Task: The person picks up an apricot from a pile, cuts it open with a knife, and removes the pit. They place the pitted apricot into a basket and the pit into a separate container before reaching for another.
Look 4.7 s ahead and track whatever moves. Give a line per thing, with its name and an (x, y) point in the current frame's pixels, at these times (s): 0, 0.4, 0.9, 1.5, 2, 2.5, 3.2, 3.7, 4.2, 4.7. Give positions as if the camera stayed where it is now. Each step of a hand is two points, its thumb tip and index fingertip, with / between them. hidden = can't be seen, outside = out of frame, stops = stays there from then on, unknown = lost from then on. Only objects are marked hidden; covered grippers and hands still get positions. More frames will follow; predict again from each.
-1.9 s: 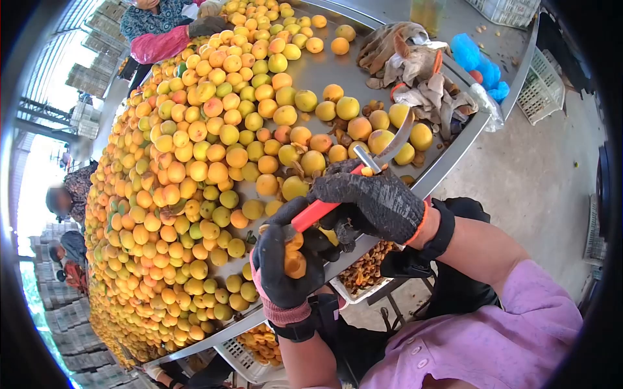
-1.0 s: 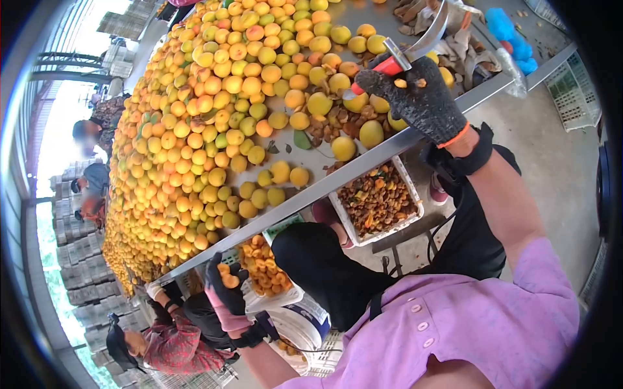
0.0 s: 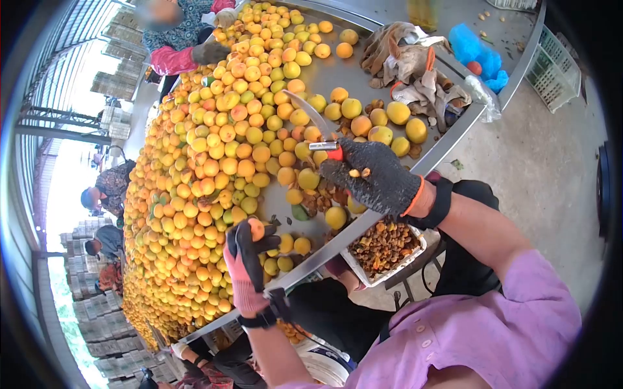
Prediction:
red-handled curved knife: (329, 144) (335, 301) (356, 324) (342, 334) (347, 323) (345, 335) (357, 320) (373, 314) (347, 295) (321, 226)
apricot: (254, 230) (314, 310) (329, 335) (328, 344) (306, 335) (314, 351) (333, 325) (351, 307) (336, 294) (258, 250)
left hand: (247, 226)/(253, 224) (305, 313)/(312, 290) (317, 334)/(327, 318) (294, 343)/(335, 324) (274, 332)/(306, 320) (275, 357)/(318, 327) (344, 333)/(327, 304) (366, 314)/(338, 290) (327, 290)/(325, 268) (247, 247)/(245, 222)
right hand: (325, 174)/(338, 167) (350, 320)/(345, 304) (362, 348)/(367, 329) (356, 352)/(357, 335) (359, 328)/(345, 330) (357, 350)/(358, 340) (365, 341)/(356, 325) (383, 336)/(371, 325) (363, 318)/(354, 301) (329, 267)/(328, 243)

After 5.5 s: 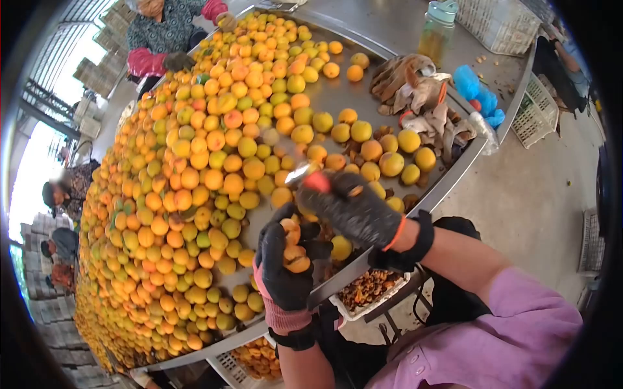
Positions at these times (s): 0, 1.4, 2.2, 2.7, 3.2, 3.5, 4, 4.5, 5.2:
red-handled curved knife: (305, 173) (369, 216) (373, 239) (378, 149) (399, 139) (390, 143) (369, 144) (351, 191) (419, 375)
apricot: (293, 246) (296, 232) (263, 242) (237, 284) hidden hidden hidden hidden hidden
left hand: (300, 242)/(292, 219) (274, 222)/(291, 209) (241, 233)/(254, 220) (214, 276)/(224, 262) (224, 368)/(206, 367) (231, 319)/(209, 316) (195, 334)/(189, 340) (261, 334)/(246, 312) (390, 377)/outside
right hand: (297, 204)/(302, 212) (329, 235)/(329, 232) (324, 255)/(318, 228) (349, 185)/(349, 186) (375, 169)/(383, 174) (369, 175)/(377, 179) (366, 174)/(362, 169) (350, 233)/(348, 220) outside/(433, 369)

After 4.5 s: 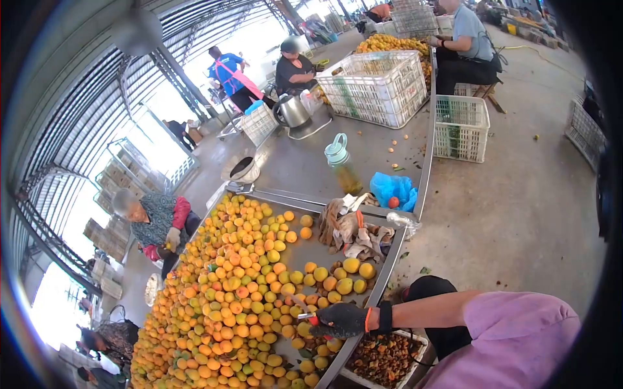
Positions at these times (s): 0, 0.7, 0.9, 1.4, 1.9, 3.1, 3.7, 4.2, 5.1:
red-handled curved knife: (309, 315) outside outside outside hidden (367, 374) (372, 363) (379, 358) (350, 378)
apricot: hidden outside outside outside hidden (350, 385) (354, 369) (357, 366) (331, 383)
left hand: outside/(274, 388) outside outside (330, 384)/(312, 370) (410, 287)/(365, 250) outside/(331, 371) (360, 375)/(338, 360) (360, 371)/(347, 358) (332, 379)/(327, 372)
right hand: (314, 335)/(315, 329) outside outside outside outside outside/(375, 380) (394, 375)/(373, 364) (398, 367)/(386, 360) (371, 381)/(366, 373)

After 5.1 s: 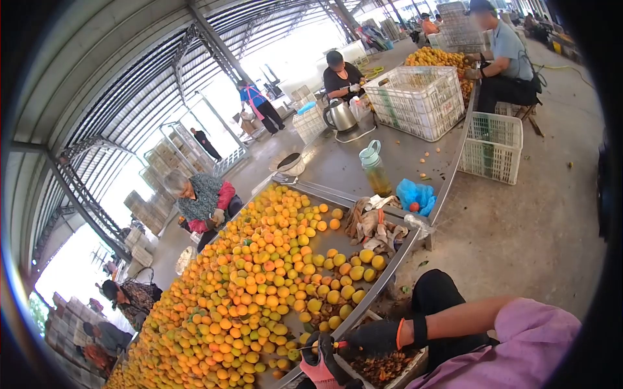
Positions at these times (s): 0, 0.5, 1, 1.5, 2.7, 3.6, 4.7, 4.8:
red-handled curved knife: (334, 345) (330, 331) (311, 310) (297, 293) (320, 299) (318, 331) (318, 295) (316, 296)
apricot: (317, 347) (264, 349) hidden hidden (291, 318) (287, 321) hidden hidden
left hand: (319, 342)/(317, 336) (264, 348)/(268, 338) unknown
right hand: (350, 353)/(349, 346) (335, 343)/(340, 335) unknown

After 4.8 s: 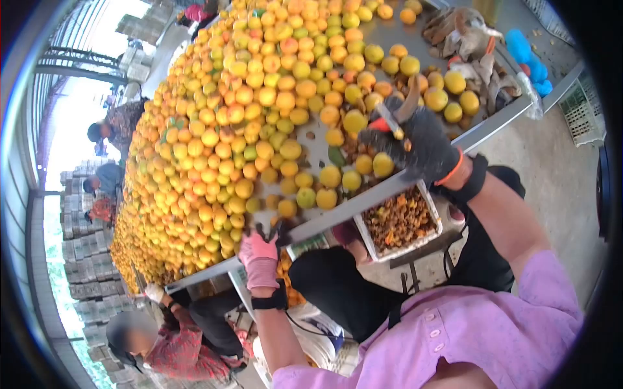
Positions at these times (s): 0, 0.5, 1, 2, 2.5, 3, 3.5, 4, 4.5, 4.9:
red-handled curved knife: (387, 121) (385, 119) (405, 231) (396, 275) (396, 300) (397, 272) (432, 270) (434, 257) (468, 256) (468, 285)
apricot: (279, 223) (289, 243) (312, 290) (372, 264) (355, 307) (400, 287) (427, 268) (428, 260) (416, 306) (472, 355)
left hand: (273, 234)/(256, 233) (281, 217)/(259, 213) (327, 285)/(304, 250) (346, 253)/(357, 231) (276, 296)/(349, 235) (347, 280)/(384, 224) (424, 255)/(396, 221) (439, 245)/(423, 229) (394, 295)/(394, 252) (465, 344)/(471, 303)
right hand: (368, 140)/(377, 126) (381, 135)/(383, 112) (416, 264)/(401, 237) (405, 308)/(400, 284) (401, 332)/(401, 302) (404, 308)/(403, 279) (425, 320)/(428, 282) (438, 294)/(436, 263) (467, 294)/(463, 263) (459, 328)/(449, 299)

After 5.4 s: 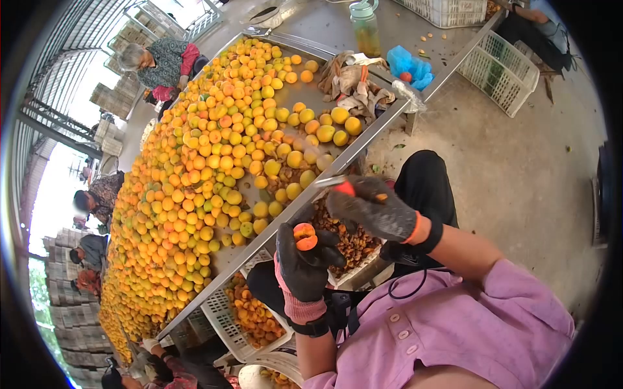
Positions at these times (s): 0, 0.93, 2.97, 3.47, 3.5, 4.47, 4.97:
red-handled curved knife: (336, 184) (394, 240) hidden (383, 216) (378, 217) (356, 222) (349, 165)
apricot: (305, 236) (322, 246) hidden (327, 275) (324, 273) (299, 241) (227, 298)
left hand: (278, 233)/(310, 214) (333, 241)/(309, 216) unknown
right hand: (330, 210)/(324, 206) (366, 251)/(357, 233) unknown

